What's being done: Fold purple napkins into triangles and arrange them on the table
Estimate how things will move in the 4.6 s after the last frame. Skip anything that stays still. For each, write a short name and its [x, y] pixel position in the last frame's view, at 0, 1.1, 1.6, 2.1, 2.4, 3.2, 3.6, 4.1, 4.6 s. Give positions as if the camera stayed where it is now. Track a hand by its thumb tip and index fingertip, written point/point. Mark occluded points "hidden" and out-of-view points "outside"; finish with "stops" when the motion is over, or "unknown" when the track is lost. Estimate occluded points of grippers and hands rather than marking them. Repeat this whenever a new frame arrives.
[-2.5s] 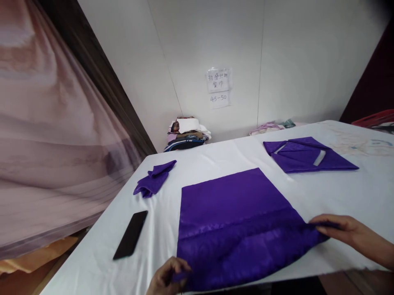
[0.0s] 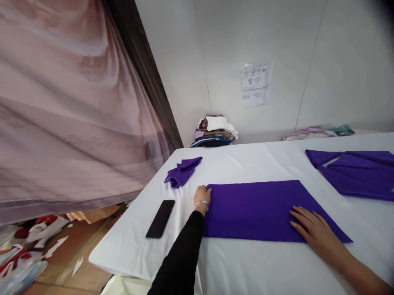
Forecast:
left hand: [209, 189]/[208, 190] [241, 215]/[236, 202] [219, 222]/[212, 207] [234, 214]/[227, 199] [235, 206]/[228, 194] [235, 190]/[226, 181] [217, 184]/[209, 178] [215, 185]/[207, 179] [233, 213]/[225, 199]
right hand: [292, 226]/[288, 213] [275, 226]/[272, 213] [280, 228]/[277, 209] [282, 221]/[282, 202] [264, 215]/[262, 198] [257, 190]/[258, 180] [283, 184]/[286, 176] [282, 212]/[281, 196] [307, 216]/[306, 200]

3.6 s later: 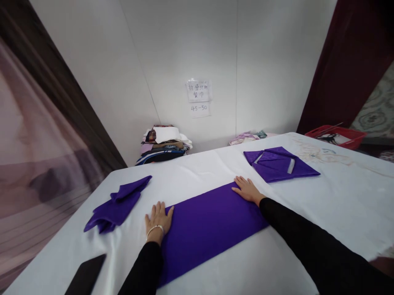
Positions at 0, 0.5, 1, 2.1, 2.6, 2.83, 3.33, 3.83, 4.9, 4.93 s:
left hand: [171, 208]/[162, 203] [169, 210]/[159, 205] [192, 238]/[182, 223] [158, 264]/[149, 251] [184, 244]/[175, 230] [170, 242]/[159, 233] [189, 208]/[180, 202] [166, 213]/[159, 208] [181, 238]/[172, 227] [178, 239]/[169, 228]
right hand: [232, 187]/[234, 179] [235, 216]/[233, 200] [252, 211]/[250, 197] [261, 221]/[254, 213] [236, 229]/[231, 213] [251, 216]/[246, 208] [214, 203]/[212, 193] [241, 195]/[238, 189] [239, 218]/[237, 202] [243, 215]/[241, 200]

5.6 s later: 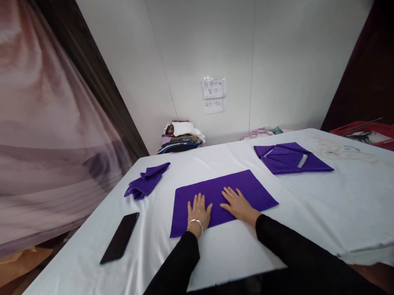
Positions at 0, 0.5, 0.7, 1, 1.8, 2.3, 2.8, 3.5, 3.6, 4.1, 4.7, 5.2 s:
purple napkin: [219, 199] [219, 199] [219, 199] [219, 199] [235, 198] [244, 197] [245, 191] stops
left hand: [210, 204]/[204, 196] [203, 194]/[197, 187] [203, 190]/[197, 184] [180, 191]/[174, 188] unknown
right hand: [221, 205]/[220, 192] [226, 192]/[226, 181] [217, 189]/[217, 180] [245, 179]/[247, 171] [232, 209]/[229, 197] [255, 180]/[241, 181] [259, 181]/[253, 177] [263, 183]/[260, 173] [263, 183]/[261, 174] [275, 194]/[272, 186] [278, 200]/[272, 190] [243, 204]/[235, 193]

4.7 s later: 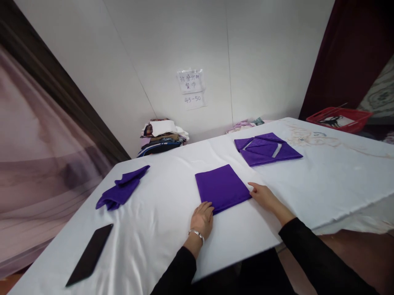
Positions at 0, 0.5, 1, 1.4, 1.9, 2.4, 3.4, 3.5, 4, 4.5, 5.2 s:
left hand: [210, 213]/[215, 209] [226, 214]/[219, 198] [230, 218]/[218, 199] [228, 218]/[218, 199] [202, 191]/[203, 182] [211, 181]/[206, 175] [221, 198]/[214, 188] unknown
right hand: [253, 193]/[248, 184] [216, 203]/[210, 192] [195, 195]/[191, 186] [190, 178]/[190, 172] [206, 209]/[204, 192] [205, 246]/[199, 216] [243, 209]/[241, 192] [242, 207]/[242, 190] [223, 202]/[223, 188] [232, 201]/[232, 187] [215, 177]/[216, 169]

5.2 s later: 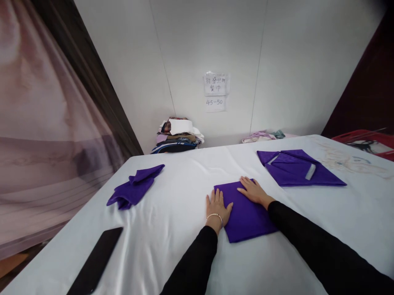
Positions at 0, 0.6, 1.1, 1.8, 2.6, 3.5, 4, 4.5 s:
left hand: [232, 202]/[221, 191] [240, 194]/[228, 184] [219, 192]/[211, 187] [233, 223]/[228, 210] [238, 221]/[229, 207] [261, 267]/[243, 231] [262, 268]/[243, 233] [237, 244]/[241, 239]

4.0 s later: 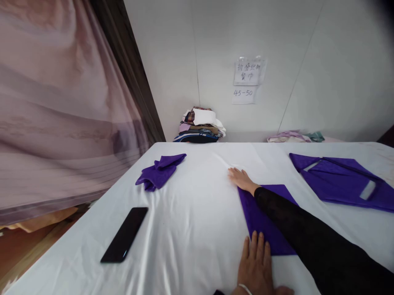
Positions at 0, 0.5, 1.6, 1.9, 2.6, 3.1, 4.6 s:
purple napkin: [263, 220] [284, 219] [282, 268] [282, 268] [282, 268] [282, 268] [239, 219]
left hand: [294, 291]/[269, 242] [261, 253]/[266, 249] [239, 221]/[232, 203] [244, 220]/[229, 204] [250, 233]/[237, 213] [267, 262]/[251, 231] [213, 186]/[209, 182]
right hand: [229, 176]/[229, 170] [275, 189]/[266, 183] [228, 222]/[225, 202] [242, 201]/[242, 188] [254, 233]/[249, 211] [267, 251]/[261, 224] [250, 194]/[244, 188]

